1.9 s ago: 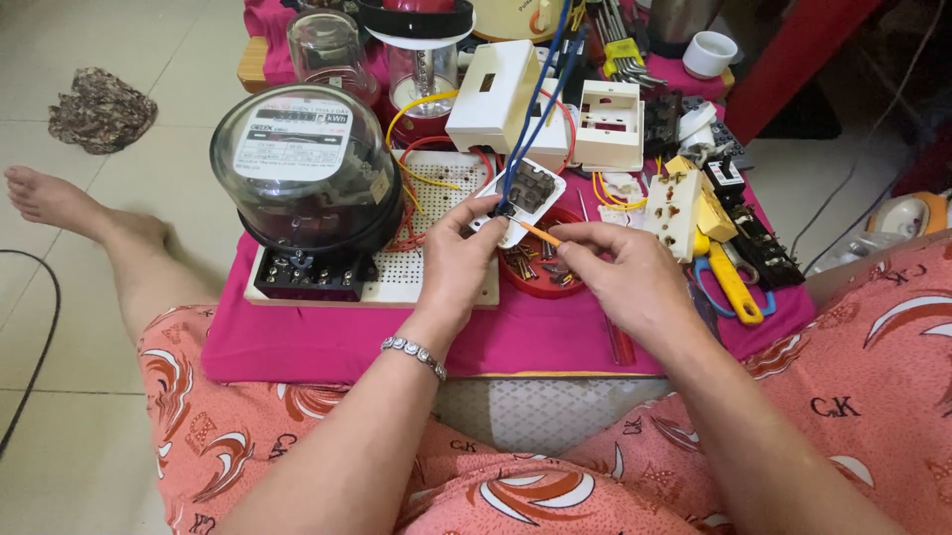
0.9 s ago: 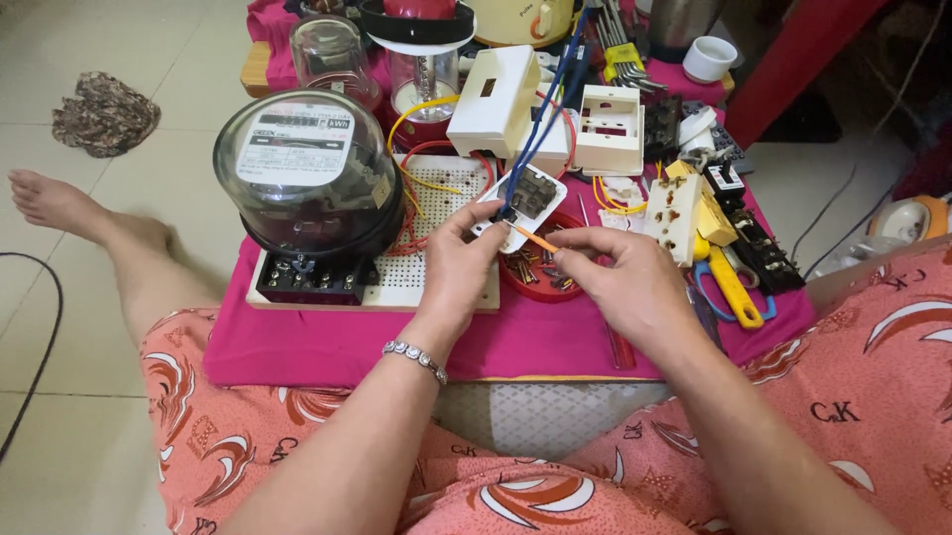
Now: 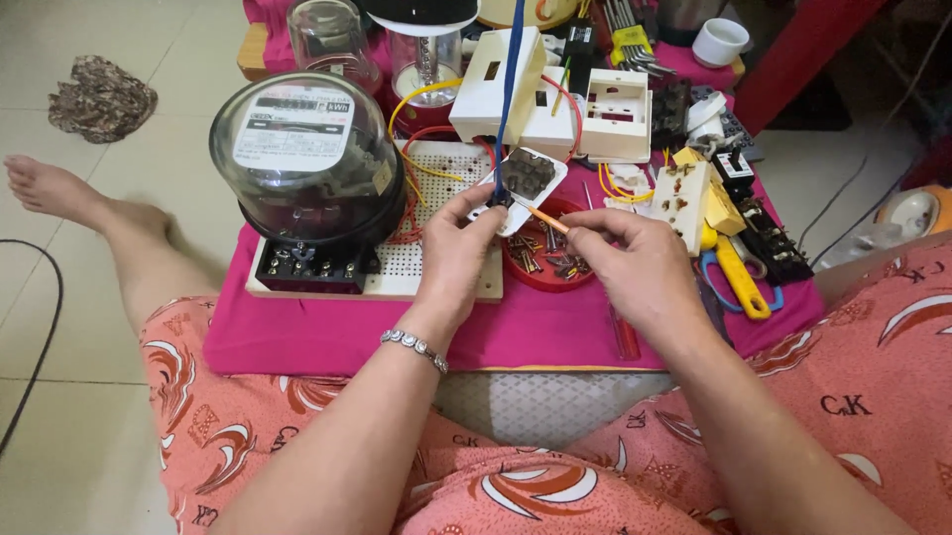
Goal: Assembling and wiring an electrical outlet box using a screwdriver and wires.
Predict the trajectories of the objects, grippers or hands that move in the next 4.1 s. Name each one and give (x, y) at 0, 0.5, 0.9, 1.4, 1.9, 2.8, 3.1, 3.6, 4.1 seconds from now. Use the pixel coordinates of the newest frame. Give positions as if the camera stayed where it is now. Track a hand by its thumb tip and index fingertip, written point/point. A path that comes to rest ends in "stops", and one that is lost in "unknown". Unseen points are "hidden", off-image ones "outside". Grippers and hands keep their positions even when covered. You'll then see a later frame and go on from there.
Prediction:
orange screwdriver: (553, 223) (566, 204) (562, 172) (529, 161) (606, 138) (634, 235) (638, 217) (625, 230) (613, 193)
white socket plate: (521, 186) (525, 188) (516, 203) (503, 212) (526, 196) (518, 186) stops
blue wire: (507, 89) (506, 89) (523, 90) (583, 85) (645, 100) (603, 232) (613, 246) (618, 270) (618, 270)
blue wire with taped splice: (513, 82) (517, 84) (546, 91) (537, 82) (560, 77) (513, 84) (515, 88) (516, 90) (501, 89)
left hand: (505, 218)/(499, 189) (511, 215)/(501, 188) (514, 214)/(506, 194) (520, 223)/(515, 201) (517, 216)/(509, 196) (509, 207)/(499, 188) stops
right hand: (579, 243)/(566, 228) (587, 227)/(574, 206) (538, 189)/(532, 161) (516, 172)/(532, 127) (576, 134)/(570, 121) (628, 194)/(630, 187) (635, 238)/(631, 230) (622, 259)/(638, 244) (617, 230)/(611, 200)

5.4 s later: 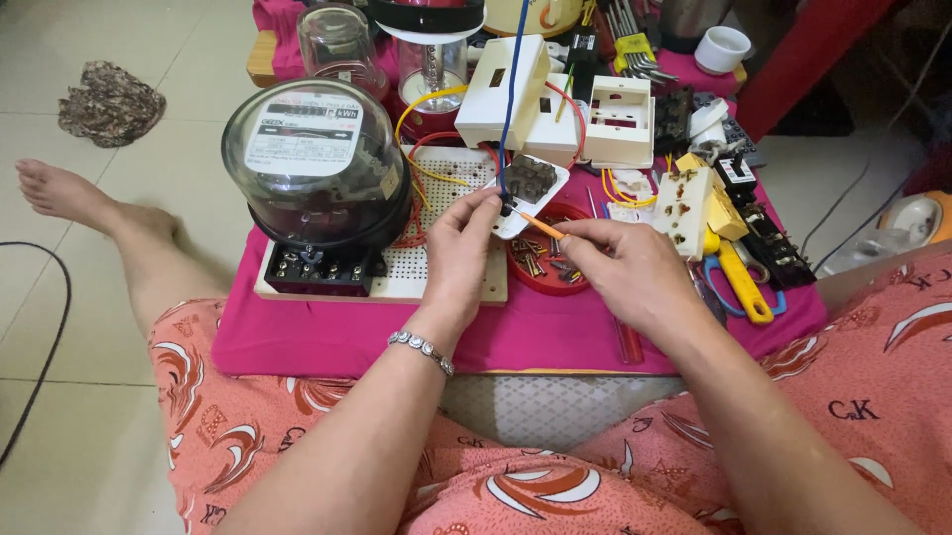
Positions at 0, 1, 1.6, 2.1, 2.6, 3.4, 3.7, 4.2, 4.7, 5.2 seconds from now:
blue wire with taped splice: (512, 92) (515, 93) (527, 93) (540, 95) (547, 96) stops
left hand: (497, 203)/(503, 190) (508, 218)/(505, 193) (508, 223)/(507, 197) stops

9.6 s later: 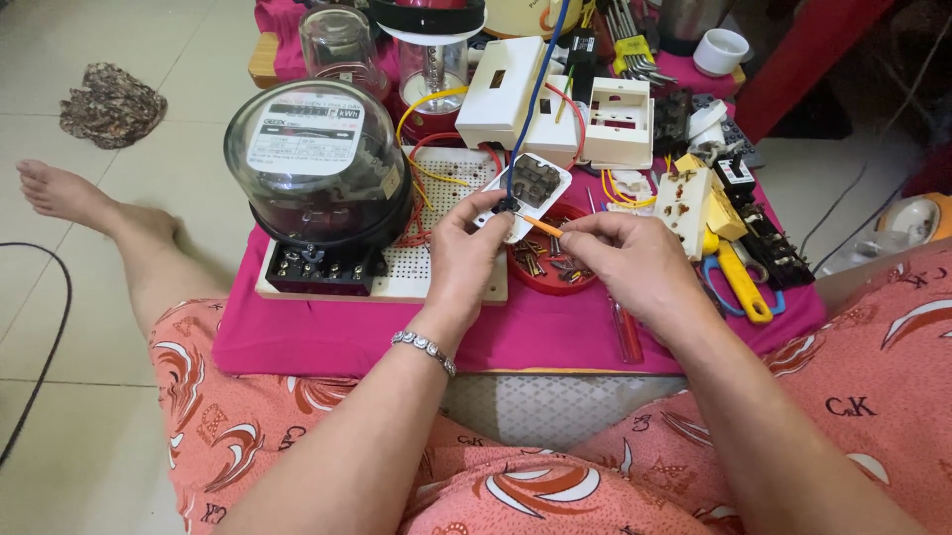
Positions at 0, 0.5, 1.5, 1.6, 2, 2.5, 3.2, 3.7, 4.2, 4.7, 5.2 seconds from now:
blue wire with taped splice: (534, 97) (531, 97) (542, 103) (543, 103) (546, 105) (545, 103) (552, 105) (546, 104) (558, 106) (556, 106) (565, 108)

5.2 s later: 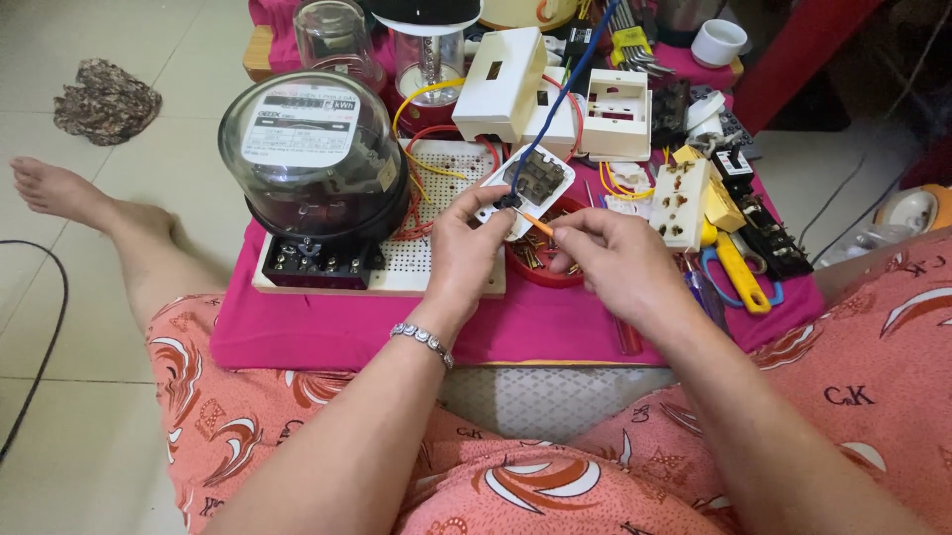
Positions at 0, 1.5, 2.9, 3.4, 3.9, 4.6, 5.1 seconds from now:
orange screwdriver: (543, 227) (569, 258) (571, 251) (567, 249) (559, 209) (547, 220) (549, 218)
blue wire with taped splice: (561, 97) (578, 108) (576, 95) (545, 93) (505, 82) stops
right hand: (562, 237)/(549, 233) (563, 233)/(549, 234) (557, 232)/(547, 221) (551, 227)/(544, 221) (575, 227)/(569, 210) (564, 238)/(560, 221) (567, 242)/(562, 220)

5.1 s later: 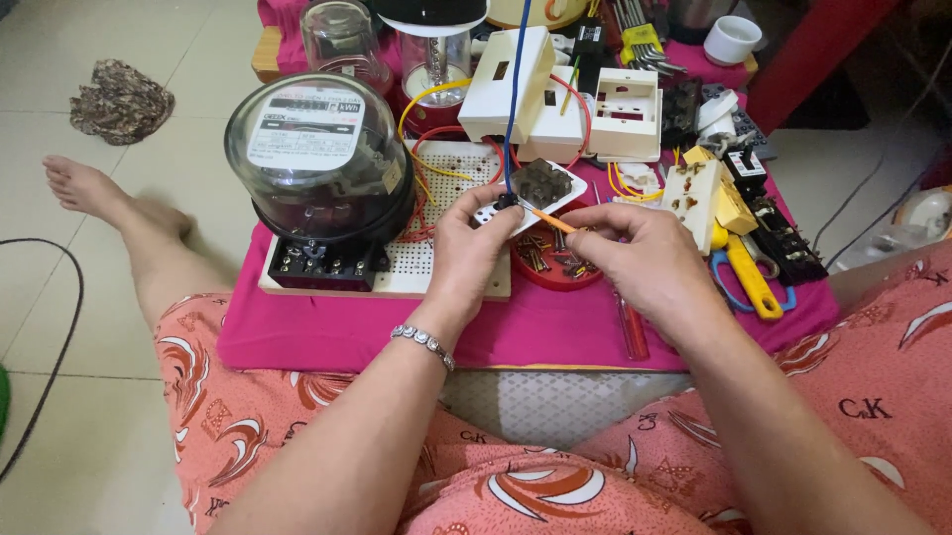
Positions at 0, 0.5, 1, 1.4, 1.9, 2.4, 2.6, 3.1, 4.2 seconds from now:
blue wire with taped splice: (515, 89) (521, 92) (533, 94) (533, 97) (522, 95) (529, 91) (528, 92) (536, 91) (537, 92)

